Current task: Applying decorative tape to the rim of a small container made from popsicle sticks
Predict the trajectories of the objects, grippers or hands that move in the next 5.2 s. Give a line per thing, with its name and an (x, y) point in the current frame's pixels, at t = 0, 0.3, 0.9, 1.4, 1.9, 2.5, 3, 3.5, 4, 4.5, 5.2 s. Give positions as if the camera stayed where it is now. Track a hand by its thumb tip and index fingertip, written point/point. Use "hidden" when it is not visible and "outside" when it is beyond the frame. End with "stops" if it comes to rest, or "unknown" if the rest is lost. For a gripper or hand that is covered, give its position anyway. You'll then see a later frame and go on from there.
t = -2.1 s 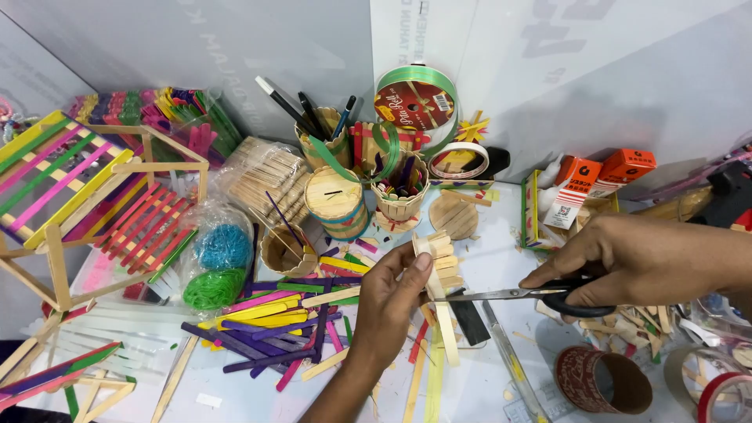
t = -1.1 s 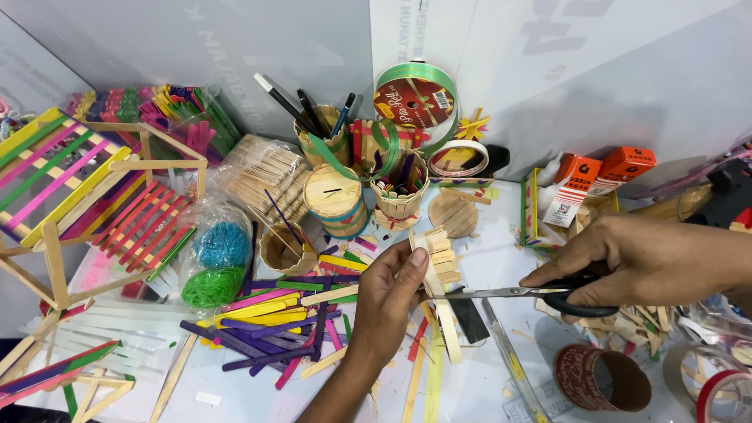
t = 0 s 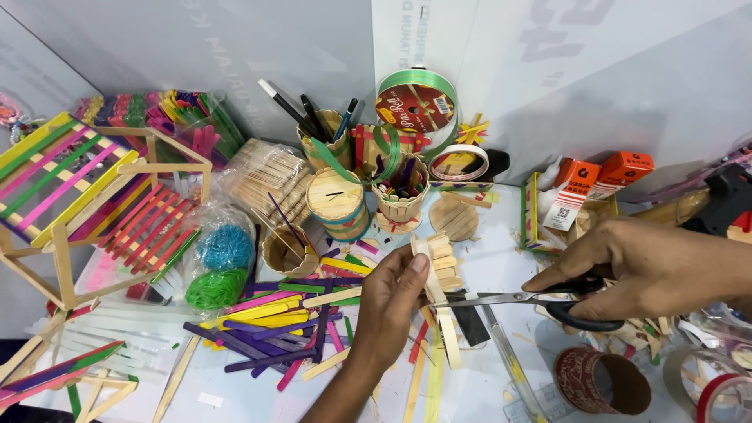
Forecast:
small popsicle stick cup with flat base: (438, 264) (443, 264) (453, 265) (459, 266) (456, 266) (450, 264) (414, 250) (383, 228) (403, 243) stops
black-handled scissors: (531, 298) (530, 302) (536, 306) (519, 309) (515, 308) (517, 309) (512, 353) (443, 363) stops
left hand: (424, 261)/(439, 249) (431, 266)/(433, 245) (441, 274)/(435, 238) (449, 279)/(438, 236) (447, 277)/(438, 238) (440, 271)/(438, 233) (403, 251)/(418, 247) (362, 239)/(382, 217) (390, 260)/(395, 216) (379, 256)/(392, 221) (382, 268)/(380, 236)
right hand: (569, 312)/(522, 292) (567, 314)/(521, 296) (578, 319)/(532, 300) (555, 320)/(512, 304) (550, 319)/(505, 303) (547, 321)/(505, 304) (554, 372)/(506, 346) (467, 390)/(455, 359) (445, 319)/(445, 303) (454, 307)/(466, 329) (543, 302)/(517, 292)

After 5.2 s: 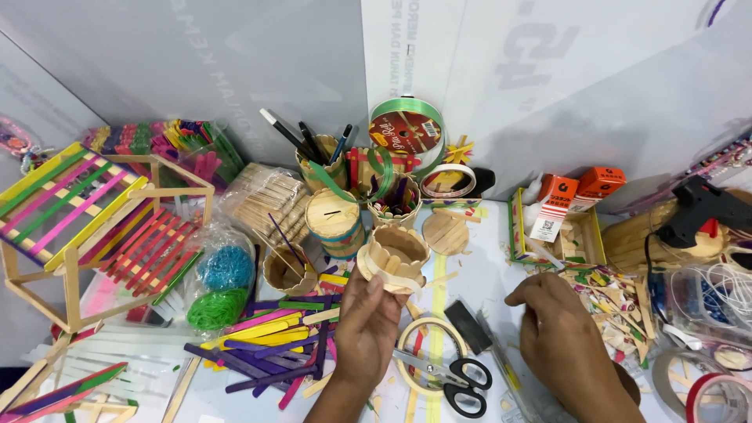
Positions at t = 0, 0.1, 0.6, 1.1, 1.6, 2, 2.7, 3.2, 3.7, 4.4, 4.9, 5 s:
small popsicle stick cup with flat base: (395, 256) (394, 256) (413, 268) (424, 276) (431, 279) (431, 279) (437, 282) (441, 285) (445, 288) (449, 289) (465, 293) (467, 292)
left hand: (380, 282)/(377, 252) (378, 283)/(377, 256) (422, 305)/(393, 242) (437, 315)/(405, 248) (438, 319)/(409, 249) (437, 319)/(408, 250) (440, 320)/(421, 255) (444, 324)/(424, 256) (438, 327)/(429, 259) (420, 293)/(448, 278) (461, 321)/(439, 259) (481, 337)/(447, 259)
right hand: (534, 310)/(509, 301) (505, 307)/(504, 297) (479, 312)/(487, 306) (471, 307)/(477, 310) (485, 298)/(492, 306) (468, 316)/(482, 307) (474, 301)/(480, 310) (474, 301)/(478, 306) (472, 307)/(476, 311) (502, 307)/(506, 280) (467, 317)/(493, 319) (470, 310)/(501, 317)

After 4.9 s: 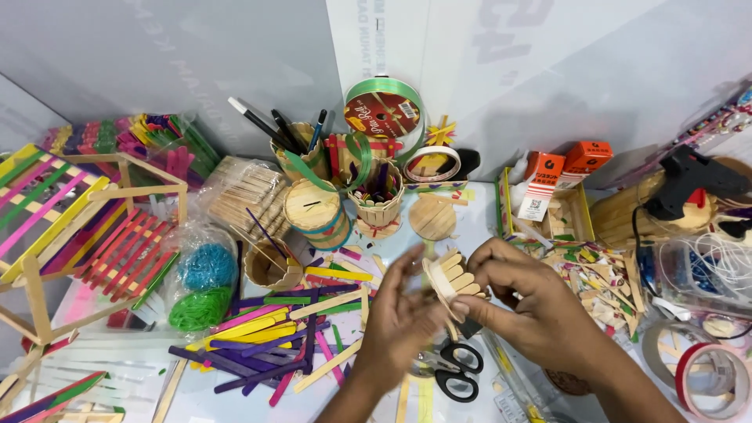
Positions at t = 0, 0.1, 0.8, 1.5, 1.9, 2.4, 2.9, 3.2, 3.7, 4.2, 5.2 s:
small popsicle stick cup with flat base: (451, 280) (452, 279) (451, 281) (459, 288) (456, 290) (459, 289) (455, 292) (454, 294) (461, 291) stops
left hand: (447, 310)/(424, 246) (467, 324)/(431, 245) (459, 317)/(430, 250) (463, 327)/(441, 257) (449, 308)/(439, 256) (462, 328)/(444, 259) (446, 298)/(446, 266) (454, 316)/(445, 264) (464, 324)/(446, 257) (455, 311)/(447, 264) (458, 317)/(446, 263)
right hand: (454, 304)/(480, 305) (457, 297)/(488, 302) (454, 303)/(462, 312) (458, 309)/(450, 298) (450, 315)/(460, 318) (458, 309)/(457, 297) (449, 317)/(453, 310) (454, 317)/(455, 309) stops

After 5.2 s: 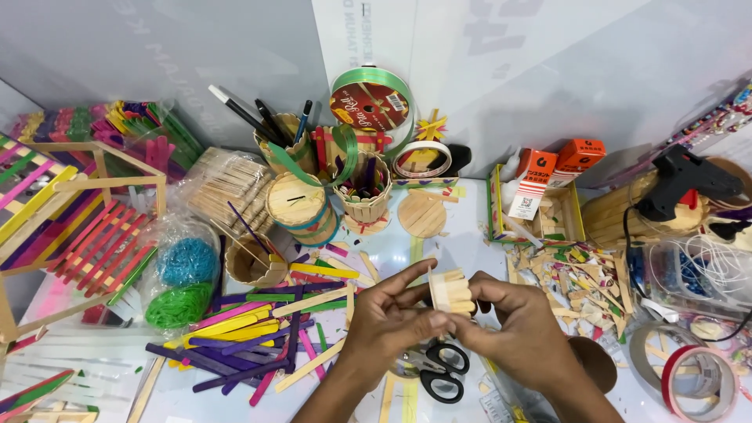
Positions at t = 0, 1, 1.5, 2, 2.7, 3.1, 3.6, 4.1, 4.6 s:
left hand: (446, 319)/(436, 262) (442, 313)/(439, 265) (436, 301)/(439, 271) (435, 297)/(431, 264) (436, 297)/(433, 269) (437, 304)/(432, 263) (441, 306)/(434, 263) (443, 310)/(441, 265) (445, 317)/(444, 266)
right hand: (445, 321)/(444, 312) (443, 321)/(445, 315) (442, 325)/(451, 320) (442, 324)/(437, 307) (444, 326)/(467, 328) (441, 327)/(442, 315) (443, 327)/(449, 321) (446, 328)/(444, 318) (449, 326)/(462, 330)

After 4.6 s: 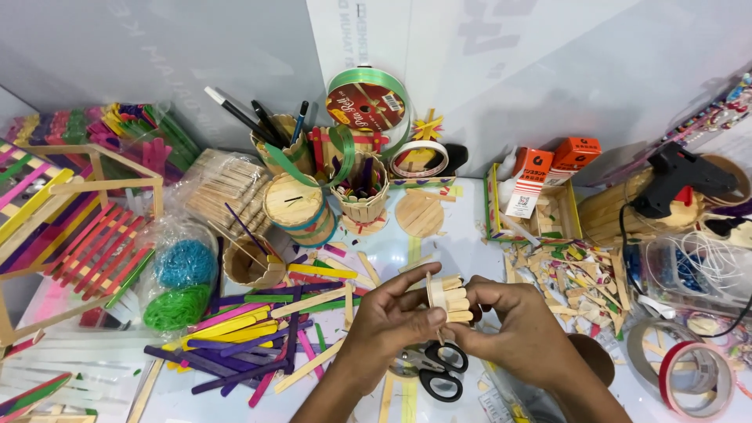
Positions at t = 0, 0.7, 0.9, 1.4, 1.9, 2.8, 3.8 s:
small popsicle stick cup with flat base: (449, 302) (446, 305) (447, 306) (443, 307) (444, 303) (445, 306) (402, 270)
left hand: (443, 316)/(441, 265) (436, 302)/(437, 273) (429, 290)/(442, 296) (430, 293)/(443, 289) (432, 298)/(437, 277) (434, 299)/(442, 282) (371, 265)/(428, 264)
right hand: (446, 325)/(459, 329) (445, 333)/(458, 325) (444, 333)/(464, 331) (439, 335)/(457, 328) (441, 331)/(452, 329) (444, 335)/(462, 327) (431, 303)/(436, 279)

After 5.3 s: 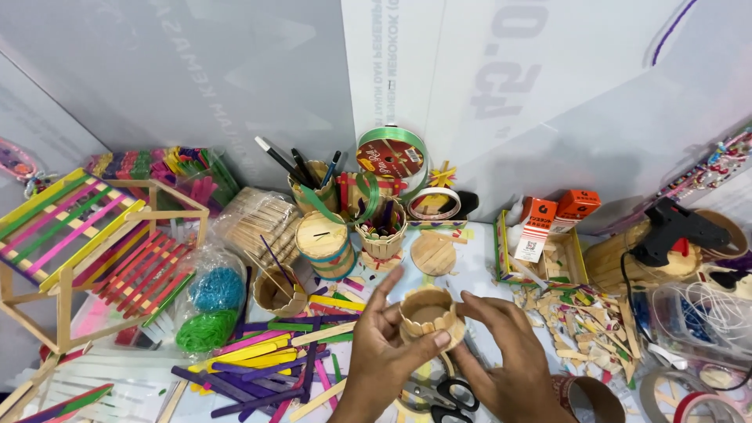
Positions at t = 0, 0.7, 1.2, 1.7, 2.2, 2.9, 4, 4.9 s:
small popsicle stick cup with flat base: (430, 320) (423, 309) (406, 300) (405, 299) (401, 295) (421, 304) stops
thin white tape roll: (434, 204) (434, 204) (434, 204) (434, 204) (434, 204) (434, 203) (444, 196) (482, 229)
left hand: (446, 337)/(403, 268) (451, 331)/(386, 262) (437, 318)/(374, 261) (432, 317)/(372, 262) (427, 314)/(368, 258) (442, 324)/(405, 264) (438, 320)/(415, 269) (419, 304)/(410, 274)
right hand: (454, 341)/(467, 292) (431, 365)/(468, 284) (422, 375)/(450, 298) (419, 380)/(437, 308) (419, 398)/(417, 323) (456, 205)/(464, 199) (461, 193)/(471, 194) (504, 214)/(504, 218)

